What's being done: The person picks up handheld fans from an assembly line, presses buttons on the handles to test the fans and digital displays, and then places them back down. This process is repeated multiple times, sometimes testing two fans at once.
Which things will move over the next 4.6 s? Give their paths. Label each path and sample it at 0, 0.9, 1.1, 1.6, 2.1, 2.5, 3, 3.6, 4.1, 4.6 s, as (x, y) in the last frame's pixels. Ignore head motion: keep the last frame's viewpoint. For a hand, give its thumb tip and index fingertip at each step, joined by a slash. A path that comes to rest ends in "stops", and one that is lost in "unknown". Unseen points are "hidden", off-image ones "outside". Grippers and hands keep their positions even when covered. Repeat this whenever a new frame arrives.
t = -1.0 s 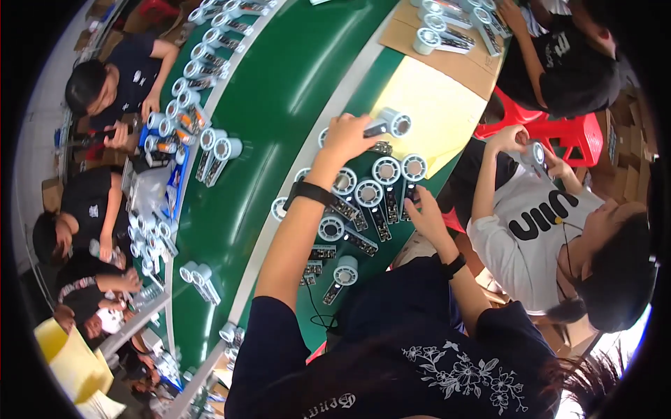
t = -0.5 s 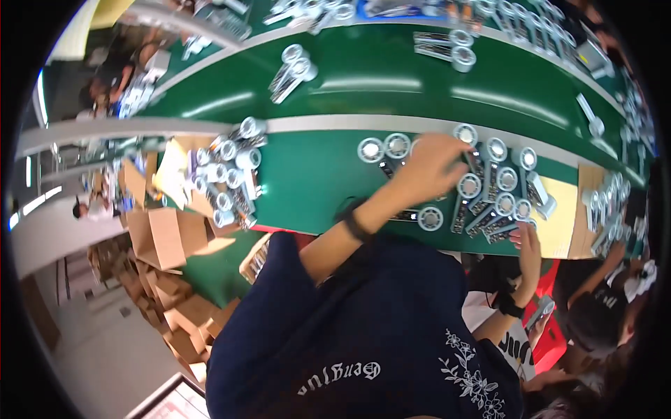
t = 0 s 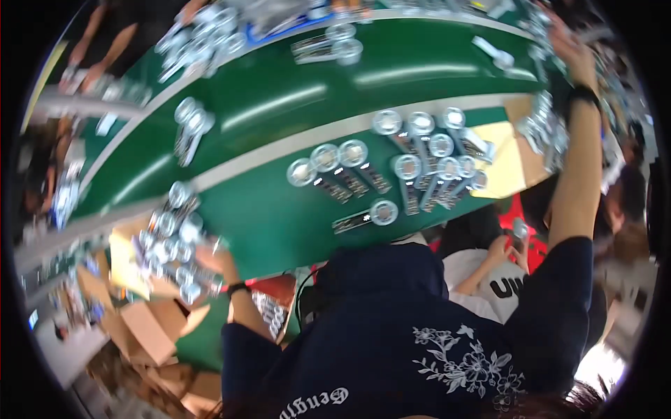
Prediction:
light blue handheld fan: (201, 236) (264, 255) (255, 229) (251, 206) (252, 249) (277, 249) (307, 243) (330, 244) (329, 239) (336, 243)
light blue handheld fan: (495, 54) (500, 74) (496, 67) (421, 114) (378, 199) (387, 203) (393, 198) (390, 197) stops
left hand: (218, 227)/(204, 237) (248, 242)/(259, 239) (247, 233)/(258, 229) (255, 230)/(273, 203) (262, 282)/(267, 232) (293, 291)/(293, 232) (327, 284)/(323, 232) (350, 288)/(344, 236) (349, 286)/(343, 228) (353, 289)/(343, 230)
right hand: (573, 52)/(567, 41) (487, 52)/(490, 67) (487, 53)/(488, 55) (447, 175)/(403, 156) (349, 295)/(332, 273) (369, 307)/(352, 267) (396, 301)/(379, 260) (396, 294)/(382, 260) (394, 290)/(379, 252) (391, 288)/(376, 245)

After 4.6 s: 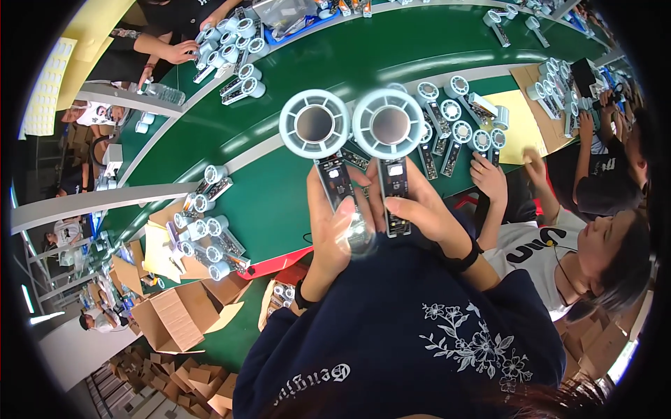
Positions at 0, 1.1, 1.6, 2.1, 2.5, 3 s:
light blue handheld fan: (328, 158) (323, 168) (326, 159) (343, 149) (354, 138) (401, 119)
light blue handheld fan: (391, 157) (386, 164) (380, 161) (391, 156) (399, 143) (446, 124)
left hand: (346, 198)/(336, 154) (339, 193)/(339, 158) (336, 175)/(356, 169) (357, 160)/(366, 154) (364, 151)/(371, 145) (413, 134)/(412, 130)
right hand: (386, 197)/(370, 168) (391, 192)/(369, 172) (384, 181)/(373, 159) (390, 172)/(386, 158) (399, 161)/(386, 135) (447, 135)/(433, 132)

